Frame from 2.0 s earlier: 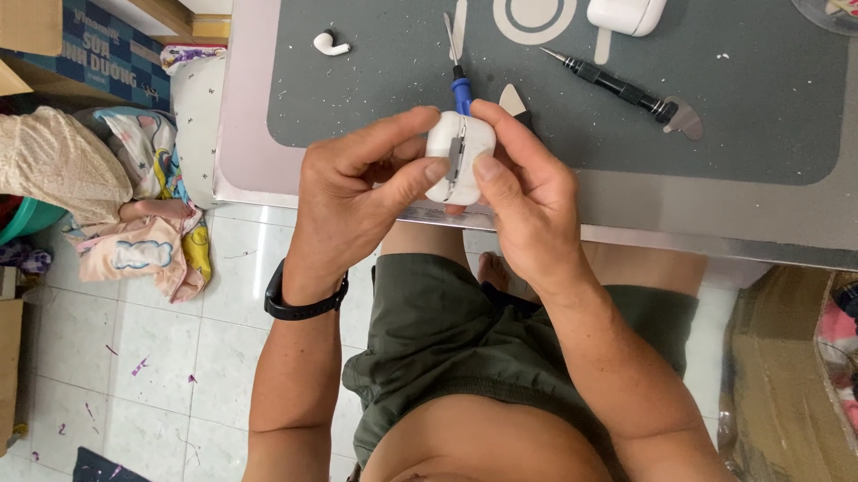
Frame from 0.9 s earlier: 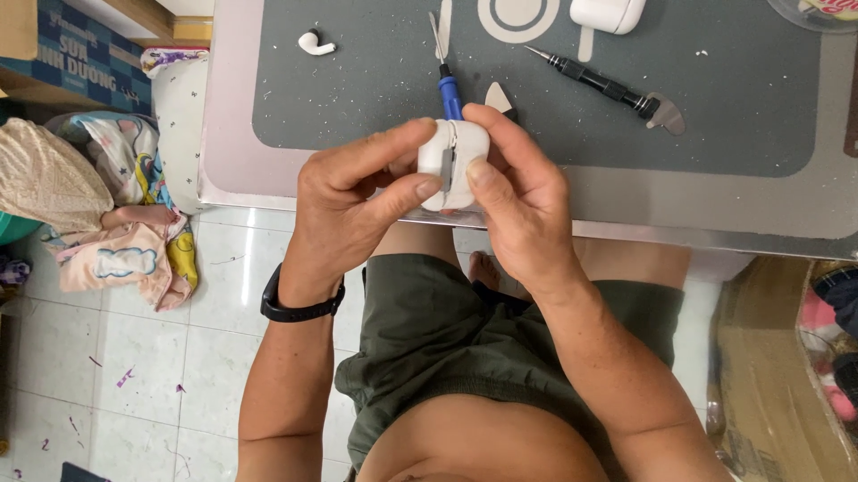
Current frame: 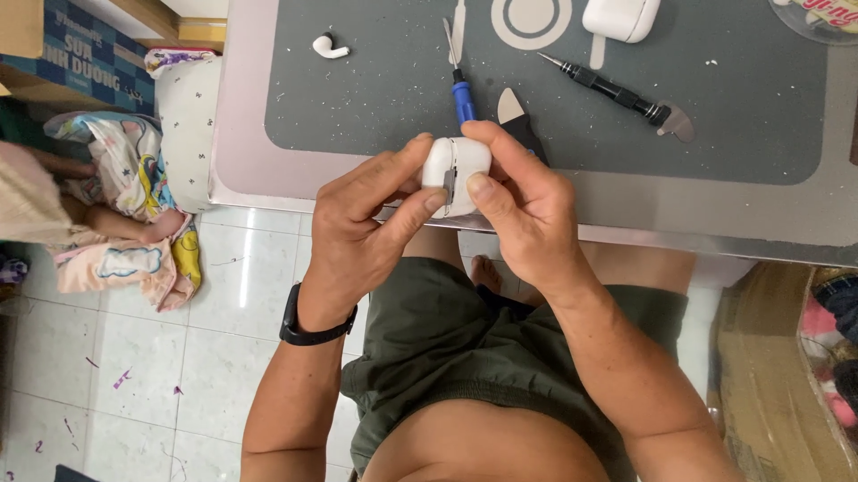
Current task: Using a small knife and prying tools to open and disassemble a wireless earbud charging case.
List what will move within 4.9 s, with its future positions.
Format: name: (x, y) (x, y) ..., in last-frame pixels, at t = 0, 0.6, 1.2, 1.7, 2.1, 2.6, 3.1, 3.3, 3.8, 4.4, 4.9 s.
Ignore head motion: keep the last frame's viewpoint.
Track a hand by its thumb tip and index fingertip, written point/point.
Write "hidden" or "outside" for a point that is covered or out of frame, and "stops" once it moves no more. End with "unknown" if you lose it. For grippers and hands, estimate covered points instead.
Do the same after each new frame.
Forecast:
white earbud case body shell: (472, 171) (487, 174) (464, 148) (460, 156) (464, 158) (471, 164) (470, 174) (467, 179) (469, 182) (472, 167) (470, 179)
white earbud case lid with hinge: (436, 173) (464, 171) (445, 123) (436, 131) (442, 133) (449, 138) (450, 151) (449, 147) (453, 144) (392, 118) (384, 114)
white inner earbud tray: hidden hidden hidden hidden hidden hidden hidden (474, 157) (466, 174) (470, 155) (466, 165)
left hand: (445, 203)/(430, 144) (460, 184)/(476, 128) (426, 150)/(440, 101) (418, 159)/(416, 118) (416, 155)/(412, 121) (422, 166)/(416, 130) (429, 178)/(416, 147) (415, 164)/(409, 140) (430, 165)/(422, 135) (366, 107)/(352, 92) (468, 205)/(453, 159)
right hand: (472, 188)/(470, 130) (497, 141)/(458, 121) (469, 163)/(443, 135) (464, 170)/(442, 143) (469, 173)/(445, 145) (475, 178)/(449, 147) (460, 180)/(449, 156) (459, 177)/(452, 157) (463, 189)/(444, 163) (499, 151)/(462, 133) (507, 143)/(459, 134)

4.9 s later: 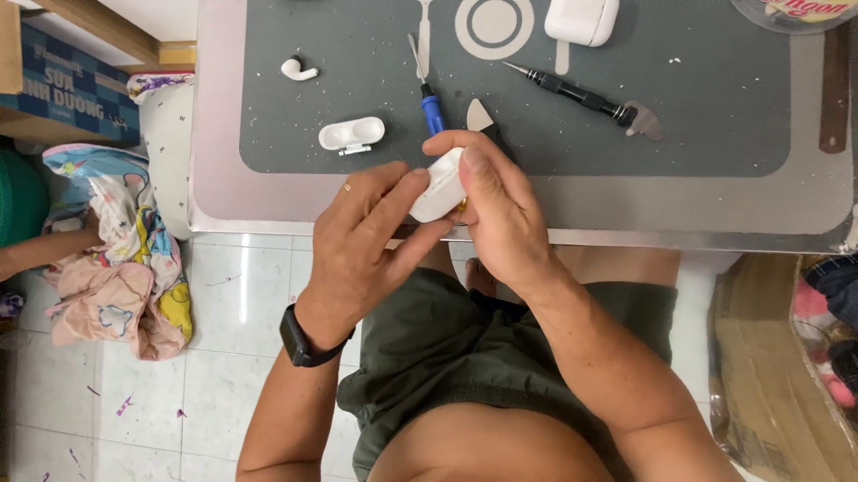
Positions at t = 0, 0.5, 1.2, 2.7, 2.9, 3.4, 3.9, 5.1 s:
white earbud case body shell: (442, 191) (441, 193) (442, 193) (425, 208) (429, 201) (433, 191) (433, 174) (435, 161)
white inner earbud tray: (437, 178) (435, 178) (436, 178) (378, 174) (380, 183) (386, 184) (397, 180) (402, 167)
left hand: (444, 216)/(422, 174) (439, 213)/(420, 172) (440, 217)/(406, 173) (342, 189)/(355, 186) (340, 194)/(353, 202) (354, 198)/(365, 208) (386, 206)/(390, 229) (402, 201)/(406, 203)
right hand: (475, 154)/(429, 148) (479, 166)/(425, 134) (451, 196)/(435, 142) (428, 244)/(411, 173) (431, 236)/(413, 172) (422, 224)/(421, 166) (433, 220)/(431, 144) (459, 176)/(445, 109)

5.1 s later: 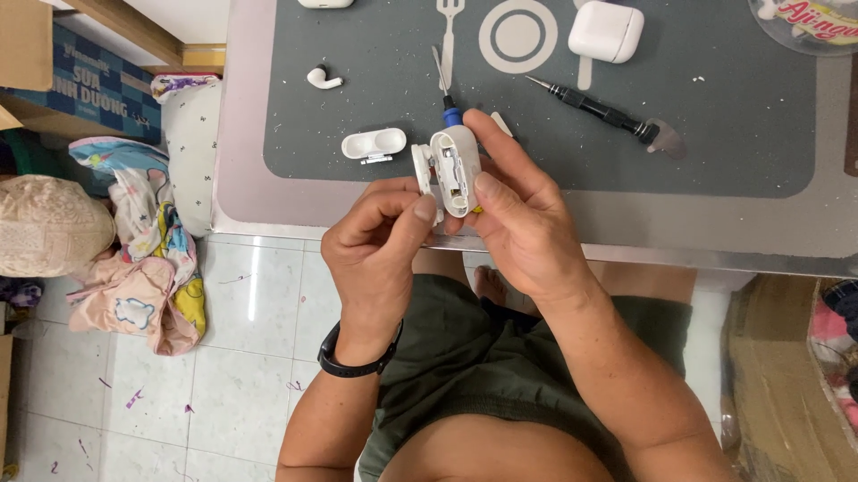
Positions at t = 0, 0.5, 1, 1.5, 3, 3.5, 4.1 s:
white earbud case body shell: (456, 170) (452, 172) (454, 174) (468, 188) (456, 186) (455, 211) (432, 211)
white inner earbud tray: (424, 175) (425, 176) (414, 175) (454, 211) (438, 193) (443, 224) (431, 234)
left hand: (423, 209)/(426, 212) (424, 206)/(428, 206) (414, 210)/(398, 184) (422, 207)/(447, 186) (456, 222)/(430, 186) (440, 237)/(433, 174) (429, 242)/(409, 189)
right hand: (480, 186)/(467, 119) (473, 190)/(460, 125) (481, 182)/(456, 128) (491, 171)/(452, 155) (477, 180)/(451, 144) (469, 179)/(441, 177) (440, 251)/(433, 188)

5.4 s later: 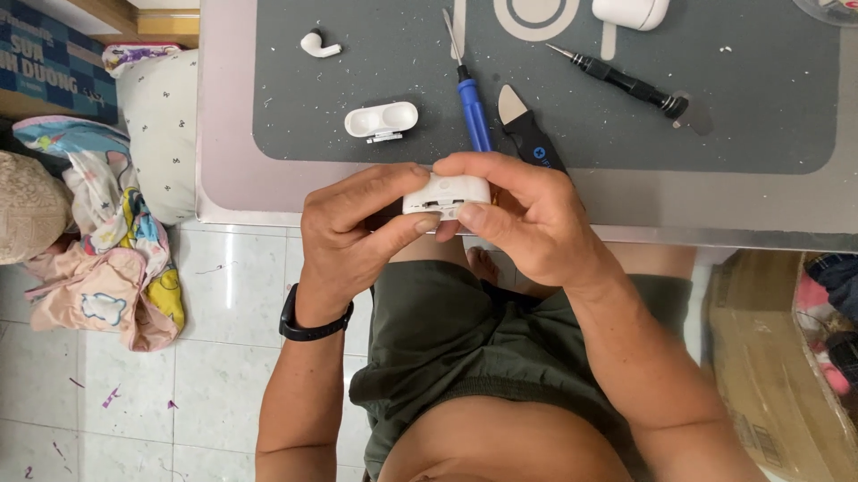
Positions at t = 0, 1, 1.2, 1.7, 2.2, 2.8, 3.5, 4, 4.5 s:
white earbud case body shell: (446, 193) (446, 202) (450, 198) (449, 198) (447, 195) (440, 211) (441, 192) stops
white inner earbud tray: (445, 213) (446, 223) (448, 220) (449, 213) (439, 180) (438, 192) (443, 168) stops
left hand: (435, 218)/(425, 177) (435, 226)/(429, 180) (436, 221)/(432, 178) (453, 210)/(459, 188) (449, 216)/(429, 143) (474, 240)/(451, 178) (451, 223)/(421, 148) (447, 223)/(415, 145) (441, 219)/(407, 142)
right hand: (463, 212)/(440, 170) (462, 225)/(438, 185) (466, 218)/(438, 182) (477, 218)/(446, 173) (497, 176)/(453, 163) (474, 177)/(448, 166) (492, 172)/(471, 159) (490, 170)/(466, 156) (481, 181)/(467, 153)

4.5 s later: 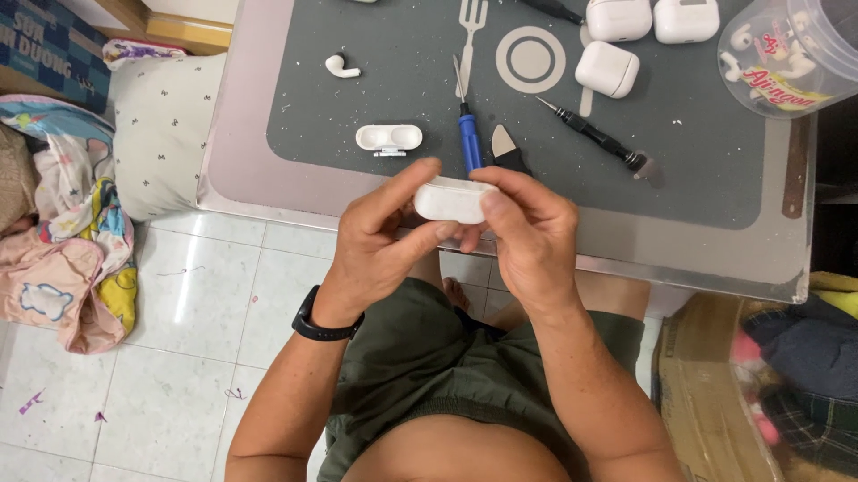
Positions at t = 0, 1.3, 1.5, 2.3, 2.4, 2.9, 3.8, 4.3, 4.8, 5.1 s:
white earbud case body shell: (453, 202) (459, 200) (461, 203) (443, 187) (441, 189) (458, 199) (459, 204) (468, 192) stops
white inner earbud tray: (459, 183) (457, 200) (459, 204) (450, 192) (451, 199) (453, 204) (458, 214) (463, 211) stops
left hand: (450, 228)/(431, 157) (450, 220)/(446, 174) (450, 222)/(445, 171) (434, 206)/(440, 154) (438, 210)/(441, 161) (467, 224)/(458, 175) (439, 204)/(449, 181) (437, 210)/(446, 164) (437, 214)/(443, 161) (435, 196)/(438, 167)
right hand: (488, 198)/(477, 174) (489, 201)/(464, 171) (491, 202)/(471, 178) (463, 192)/(461, 192) (462, 194)/(465, 165) (464, 214)/(460, 168) (456, 217)/(458, 194) (470, 214)/(469, 166) (497, 209)/(486, 151) (518, 200)/(481, 154)

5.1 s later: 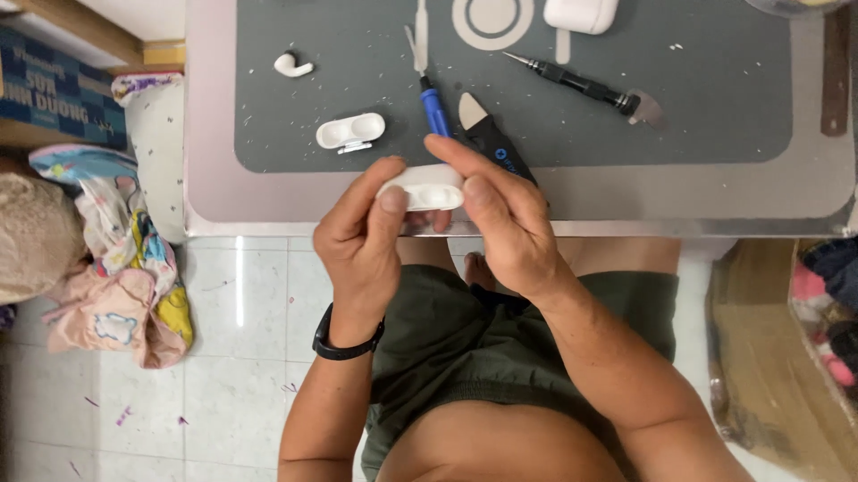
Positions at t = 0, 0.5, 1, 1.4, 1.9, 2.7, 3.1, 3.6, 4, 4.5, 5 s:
white earbud case body shell: (422, 183) (421, 187) (432, 180) (432, 185) (451, 162) stops
white earbud case lid with hinge: (350, 131) (350, 131) (350, 131) (350, 131) (350, 131) (409, 191) (414, 165) (414, 168) (414, 165) stops
white inner earbud tray: (424, 198) (419, 186) (430, 176) (431, 182) (450, 159) (437, 157) hidden hidden hidden hidden hidden
left hand: (393, 194)/(394, 162) (382, 181)/(397, 167) (400, 179)/(414, 175) (401, 186)/(424, 192) (343, 178)/(331, 158) (396, 191)/(407, 150) (415, 172)/(414, 118) (415, 189)/(395, 150) (410, 188)/(394, 152) (400, 181)/(395, 151) (420, 195)/(396, 151)
right hand: (473, 187)/(430, 141) (460, 197)/(433, 146) (438, 183)/(427, 136) (434, 185)/(423, 157) (460, 170)/(457, 108) (460, 168)/(455, 111) (439, 187)/(451, 118) (444, 182)/(452, 117) (447, 177)/(456, 114) (442, 174)/(455, 116) (443, 184)/(457, 114)

